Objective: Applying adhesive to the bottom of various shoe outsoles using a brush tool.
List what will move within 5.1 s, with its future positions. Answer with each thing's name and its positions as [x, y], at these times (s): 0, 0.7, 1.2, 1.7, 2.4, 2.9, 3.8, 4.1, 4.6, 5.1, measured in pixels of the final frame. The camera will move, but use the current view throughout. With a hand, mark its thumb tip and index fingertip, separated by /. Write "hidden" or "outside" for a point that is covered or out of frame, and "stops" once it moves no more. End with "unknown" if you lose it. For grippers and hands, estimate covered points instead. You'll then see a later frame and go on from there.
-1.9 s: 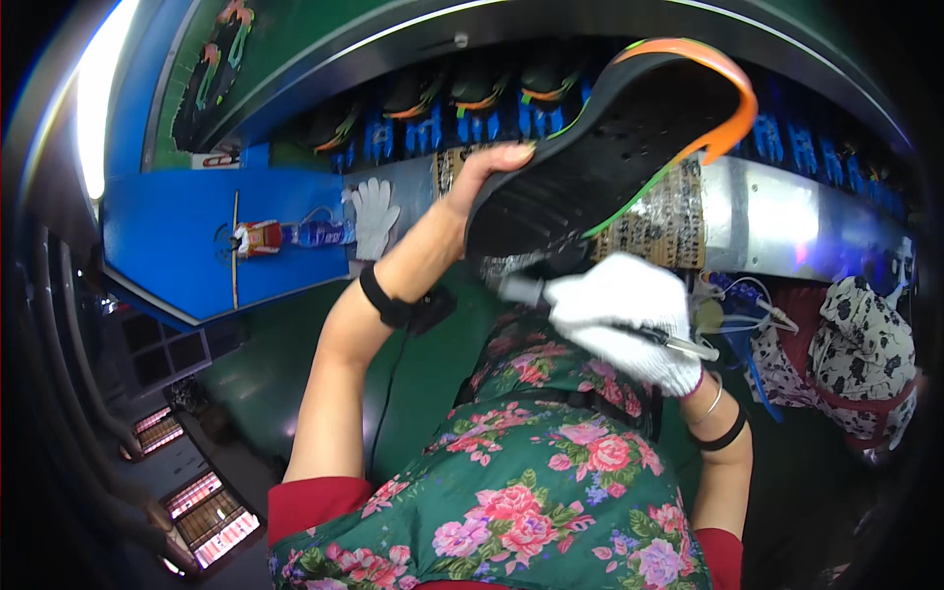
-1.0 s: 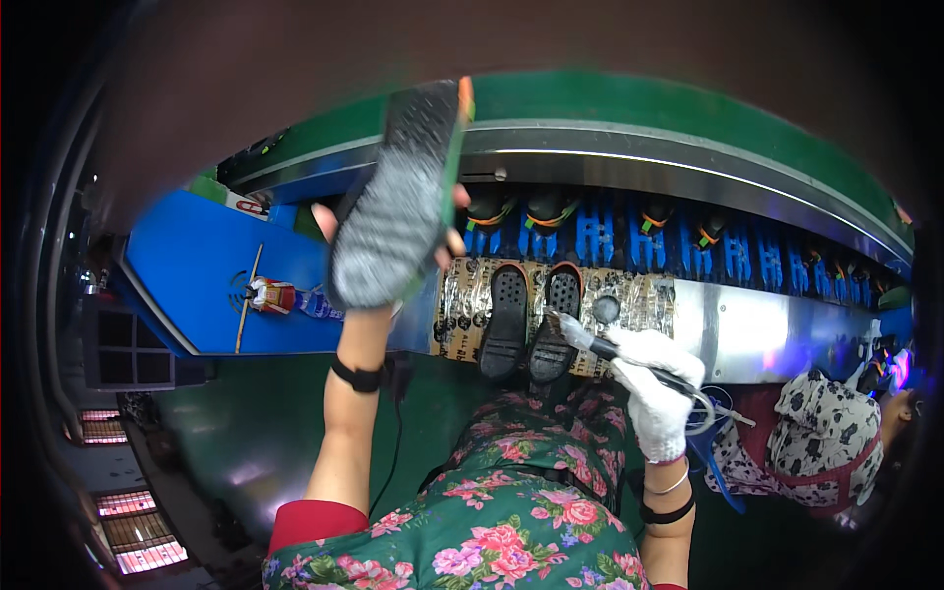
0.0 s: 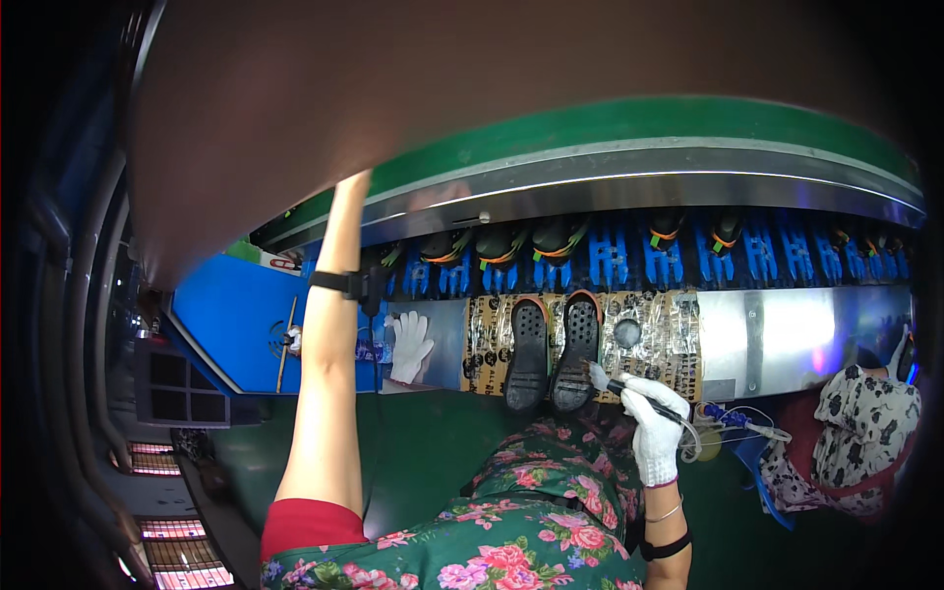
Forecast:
glue brush with feed tube: [619, 389] [659, 396] [618, 375] [619, 337] [570, 360] [598, 358] [557, 410] [556, 410] [585, 403] [581, 421]
black sole with orange and green trim: hidden [502, 164] [541, 336] [588, 377] [594, 346] [577, 368] [562, 336] [561, 329] stops
left hand: [394, 113]/[345, 83] [443, 190]/[450, 185] [527, 354]/[560, 335] [527, 337]/[614, 339] [529, 349]/[612, 349] [512, 343]/[595, 343] [500, 318]/[595, 343] [500, 302]/[592, 333] [518, 314]/[591, 322] [458, 305]/[585, 319]
right hand: [626, 397]/[630, 382] [666, 402]/[670, 384] [637, 395]/[638, 364] [607, 403]/[608, 388] [612, 396]/[612, 373] [593, 418]/[587, 392] [573, 444]/[563, 429] [574, 445]/[565, 433] [591, 443]/[589, 428] [594, 446]/[595, 434]

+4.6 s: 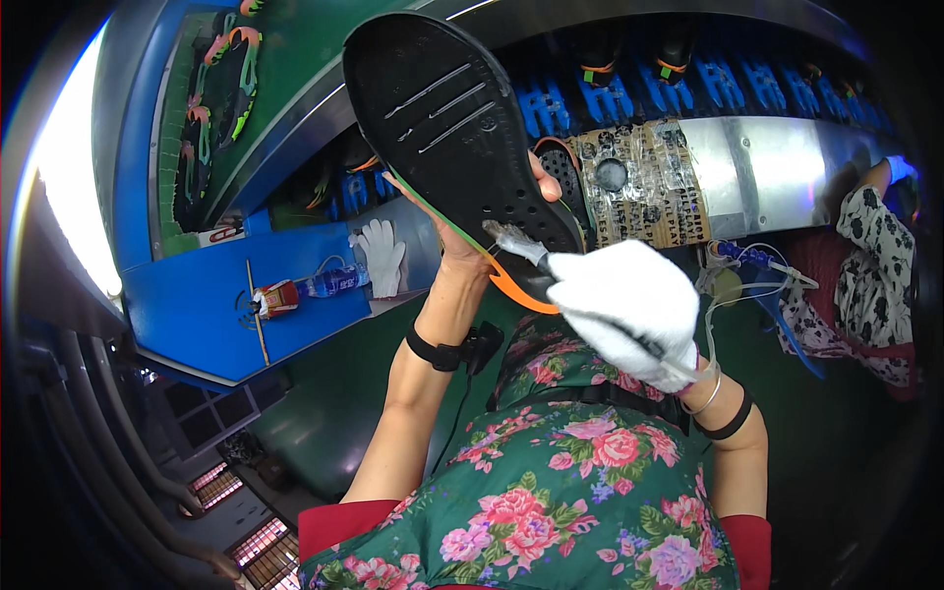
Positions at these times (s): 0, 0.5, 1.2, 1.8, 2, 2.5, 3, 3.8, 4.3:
glue brush with feed tube: [546, 261] [548, 285] [564, 283] [556, 291] [572, 281] [580, 285] [552, 294] [591, 275] [603, 265]
black sole with orange and green trim: [457, 159] [441, 156] [424, 144] [447, 132] [450, 128] [474, 142] [543, 153] [528, 187] [529, 203]
left hand: [425, 175]/[527, 162] [360, 193]/[516, 159] [437, 176]/[516, 149] [424, 178]/[523, 135] [422, 169]/[525, 139] [423, 155]/[538, 143] [422, 130]/[576, 127] [488, 151]/[566, 164] [483, 207]/[532, 198]
right hand: [571, 311]/[557, 292] [575, 314]/[569, 298] [583, 322]/[578, 305] [577, 333]/[572, 318] [593, 320]/[593, 309] [597, 316]/[599, 299] [582, 341]/[563, 324] [603, 288]/[600, 268] [604, 302]/[600, 279]

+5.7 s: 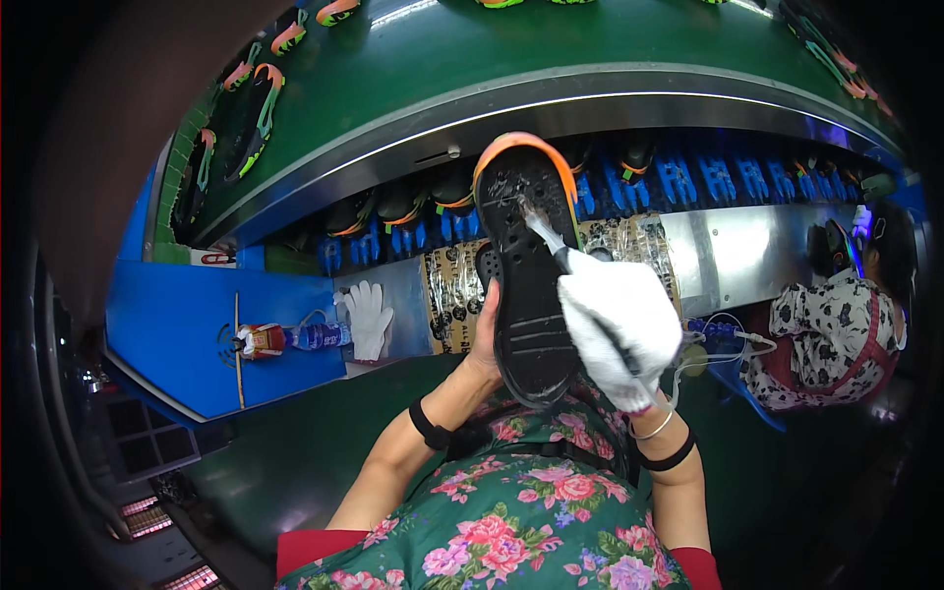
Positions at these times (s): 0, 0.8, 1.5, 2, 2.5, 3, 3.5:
glue brush with feed tube: [562, 257] [504, 334] [513, 380] [537, 346] [517, 374] [535, 357] [625, 219]
black sole with orange and green trim: [528, 273] [493, 235] [480, 241] [517, 234] [571, 245] [585, 259] [558, 287]
left hand: [486, 273]/[553, 265] [445, 243]/[558, 225] [431, 248]/[535, 216] [444, 241]/[559, 230] [495, 231]/[558, 247] [509, 241]/[555, 253] [510, 274]/[571, 288]
right hand: [568, 313]/[559, 288] [527, 372]/[516, 358] [540, 393]/[533, 385] [550, 388]/[546, 380] [546, 415]/[523, 405] [554, 404]/[541, 394] [628, 282]/[618, 256]

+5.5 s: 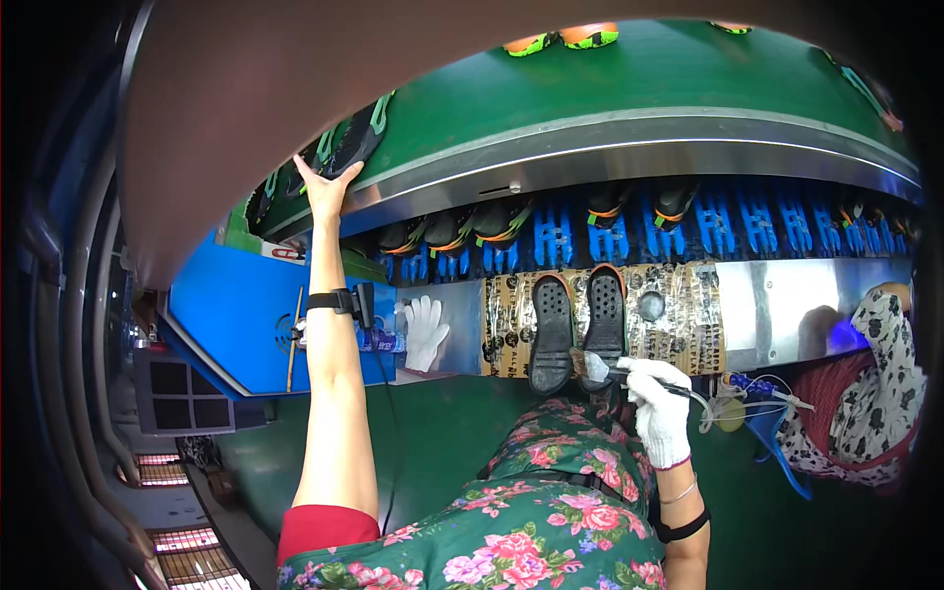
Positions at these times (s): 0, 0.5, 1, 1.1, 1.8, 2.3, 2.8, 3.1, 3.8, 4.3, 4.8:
glue brush with feed tube: [622, 375] [654, 373] [676, 371] [684, 367] [640, 333] [652, 273] [628, 298] [622, 300] [607, 323] [575, 367] [594, 362]
black sole with orange and green trim: [528, 43] [518, 40] [497, 132] [494, 173] [614, 322] [614, 339] [616, 335] [603, 328] [582, 306] [565, 289] [560, 278]
left hand: [365, 159]/[303, 147] [559, 60]/[512, 28] [475, 168]/[463, 166] [483, 237]/[454, 206] [552, 322]/[617, 316] [543, 319]/[633, 312] [557, 321]/[639, 318] [534, 320]/[622, 312] [549, 326]/[609, 312] [514, 297]/[622, 317] [540, 292]/[614, 306]
right hand: [635, 382]/[633, 365] [668, 381]/[667, 365] [690, 377]/[691, 363] [695, 374]/[696, 359] [652, 359]/[660, 336] [648, 343]/[653, 326] [630, 361]/[632, 335] [622, 359]/[617, 341] [606, 388]/[595, 356] [595, 404]/[581, 384] [597, 413]/[587, 394]

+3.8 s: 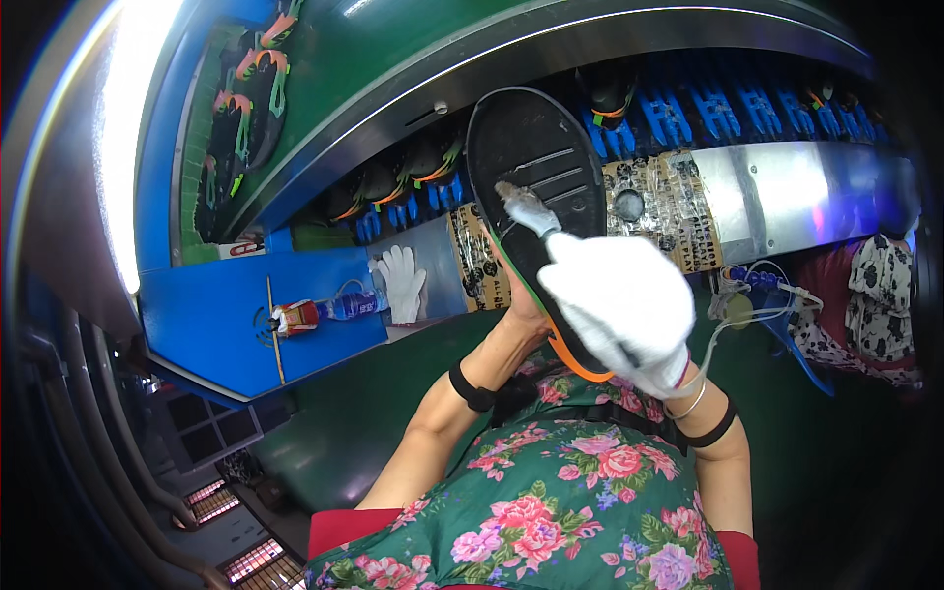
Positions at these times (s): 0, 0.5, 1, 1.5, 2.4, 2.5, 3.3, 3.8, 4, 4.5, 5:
glue brush with feed tube: [552, 236] [529, 293] [552, 283] [543, 306] [559, 315] [562, 313] [549, 322] [562, 319] [581, 307] [596, 301] [569, 318]
black sole with orange and green trim: [543, 221] [514, 208] [503, 198] [487, 189] [463, 183] [463, 182] [465, 173] [473, 171] [467, 174] [460, 173] [543, 182]
left hand: [512, 250]/[569, 222] [456, 231]/[580, 224] [473, 220]/[565, 215] [458, 217]/[549, 195] [451, 213]/[532, 186] [452, 212]/[532, 185] [454, 221]/[538, 180] [452, 209]/[544, 179] [461, 208]/[544, 181] [448, 192]/[542, 183] [437, 164]/[573, 148]
right hand: [570, 310]/[544, 278] [564, 330]/[538, 313] [569, 339]/[549, 322] [576, 347]/[559, 326] [578, 349]/[571, 333] [580, 348]/[574, 331] [568, 372]/[551, 356] [578, 368]/[570, 355] [595, 352]/[589, 334] [613, 333]/[613, 318] [594, 388]/[578, 363]

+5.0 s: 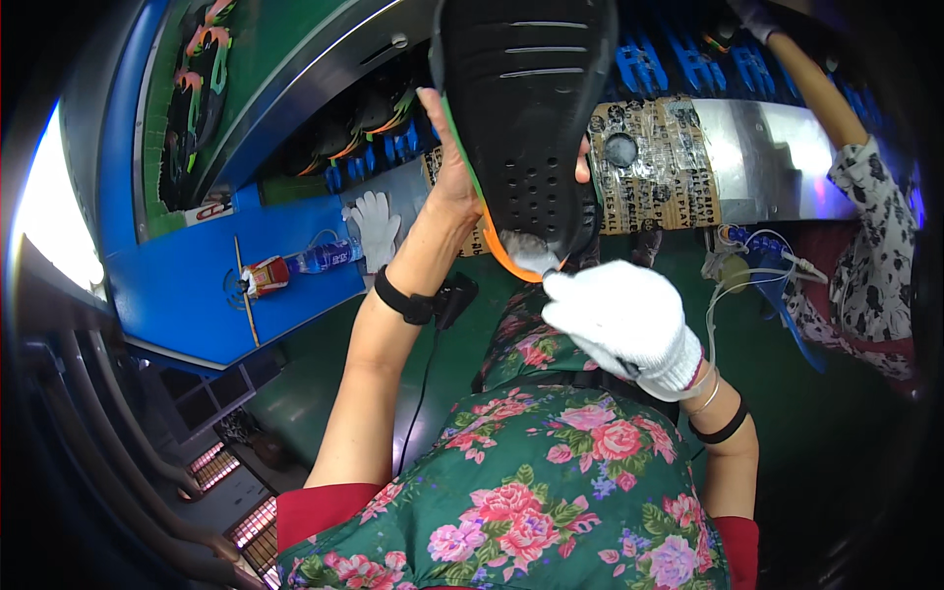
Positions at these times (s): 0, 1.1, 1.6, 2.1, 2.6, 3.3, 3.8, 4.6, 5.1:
glue brush with feed tube: [550, 273] [598, 213] [602, 218] [578, 145] [571, 172] [553, 208] [527, 250] [538, 290] [549, 257]
black sole with orange and green trim: [524, 118] [538, 189] [547, 189] [579, 200] [565, 183] [520, 134] [489, 116] [513, 107] [589, 120]
left hand: [395, 101]/[557, 79] [510, 194]/[553, 182] [479, 212]/[560, 184] [521, 198]/[595, 192] [506, 182]/[586, 177] [467, 131]/[604, 116] [437, 121]/[563, 78] [423, 107]/[578, 94] [484, 101]/[560, 109]
right hand: [577, 353]/[559, 326] [611, 248]/[603, 229] [612, 260]/[614, 247] [602, 230]/[576, 187] [595, 231]/[584, 206] [583, 253]/[578, 240] [561, 300]/[538, 279] [565, 320]/[561, 308] [580, 325]/[543, 308]

